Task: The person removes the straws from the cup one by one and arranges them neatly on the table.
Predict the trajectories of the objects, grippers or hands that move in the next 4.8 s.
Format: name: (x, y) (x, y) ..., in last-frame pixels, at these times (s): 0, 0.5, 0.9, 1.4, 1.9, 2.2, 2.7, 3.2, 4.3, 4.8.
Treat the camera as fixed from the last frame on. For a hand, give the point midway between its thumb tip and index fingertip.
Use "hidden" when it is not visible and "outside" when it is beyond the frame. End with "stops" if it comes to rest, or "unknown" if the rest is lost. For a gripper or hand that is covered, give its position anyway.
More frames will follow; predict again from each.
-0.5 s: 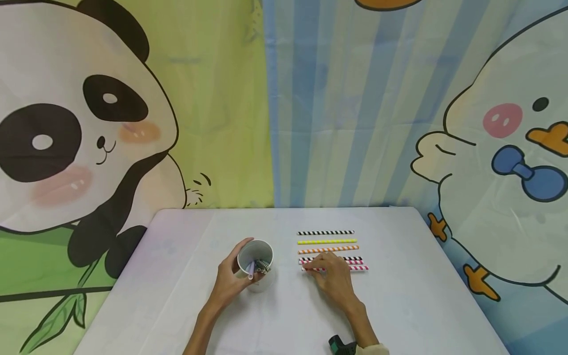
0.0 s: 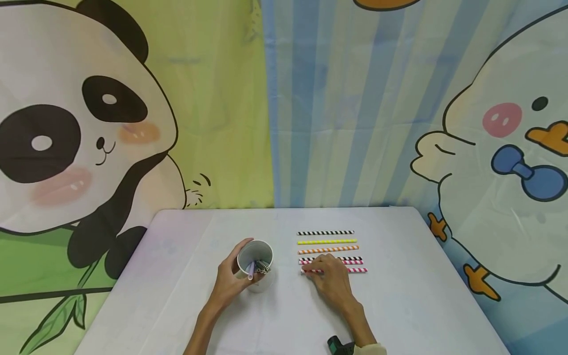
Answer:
right hand: (303, 273) (303, 273) (302, 273) (302, 274) (302, 274) (301, 272) (291, 255) (257, 269) (244, 280) (243, 278)

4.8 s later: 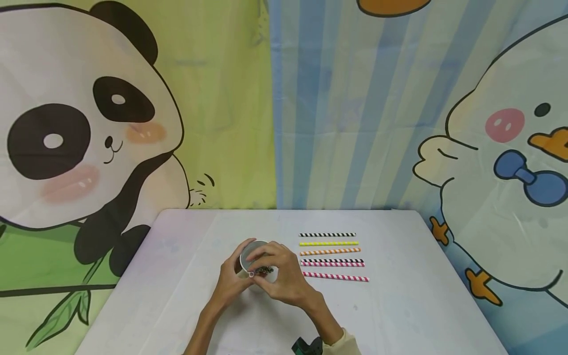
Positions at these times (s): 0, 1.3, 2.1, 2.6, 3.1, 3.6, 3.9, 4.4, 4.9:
lavender straw: (252, 271) (251, 261) (274, 240) (293, 236) (305, 240) (317, 251) (322, 255) (330, 261) (336, 267)
right hand: (246, 277) (245, 261) (275, 238) (292, 234) (299, 240) (298, 251) (297, 257) (300, 263) (305, 271)

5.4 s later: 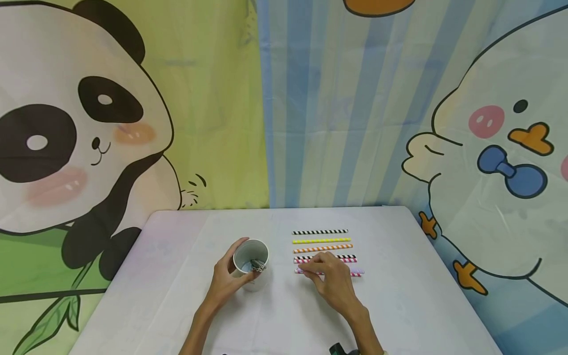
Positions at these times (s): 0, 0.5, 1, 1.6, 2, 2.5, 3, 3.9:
lavender straw: (330, 270) (330, 278) (330, 282) stops
right hand: (300, 273) (299, 279) (298, 284) (297, 284) (296, 283) (297, 283) (295, 279) (271, 266)

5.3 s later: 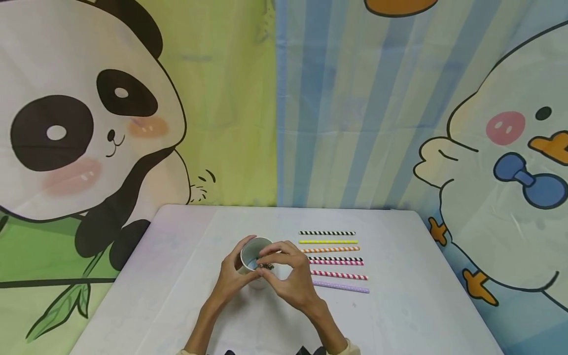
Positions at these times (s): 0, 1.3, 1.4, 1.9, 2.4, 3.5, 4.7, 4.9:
thin black patterned straw: (261, 265) (276, 243) (281, 240) (304, 233) (315, 234) (357, 232) (387, 235) (388, 235)
right hand: (254, 269) (282, 238) (286, 235) (308, 227) (318, 227) (343, 230) (362, 231) (362, 232)

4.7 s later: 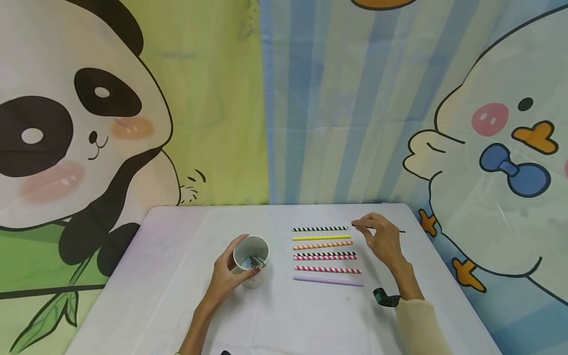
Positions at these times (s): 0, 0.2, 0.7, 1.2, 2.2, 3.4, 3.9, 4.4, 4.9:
right hand: (354, 226) (354, 227) (354, 229) (356, 229) (352, 229) (352, 226) (351, 208) (322, 216) (279, 242)

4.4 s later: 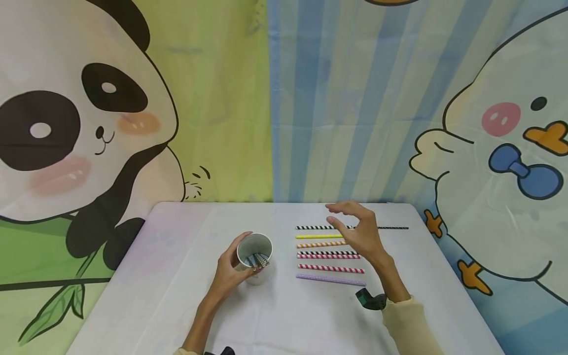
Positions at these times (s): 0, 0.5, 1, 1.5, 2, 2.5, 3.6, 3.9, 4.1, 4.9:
thin dark patterned straw: hidden hidden hidden hidden hidden (248, 264) (248, 257) (253, 248) (262, 237) (311, 218)
right hand: (326, 214) (282, 240) (251, 270) (249, 273) (246, 271) (242, 270) (245, 251) (255, 238) (266, 227) (313, 209)

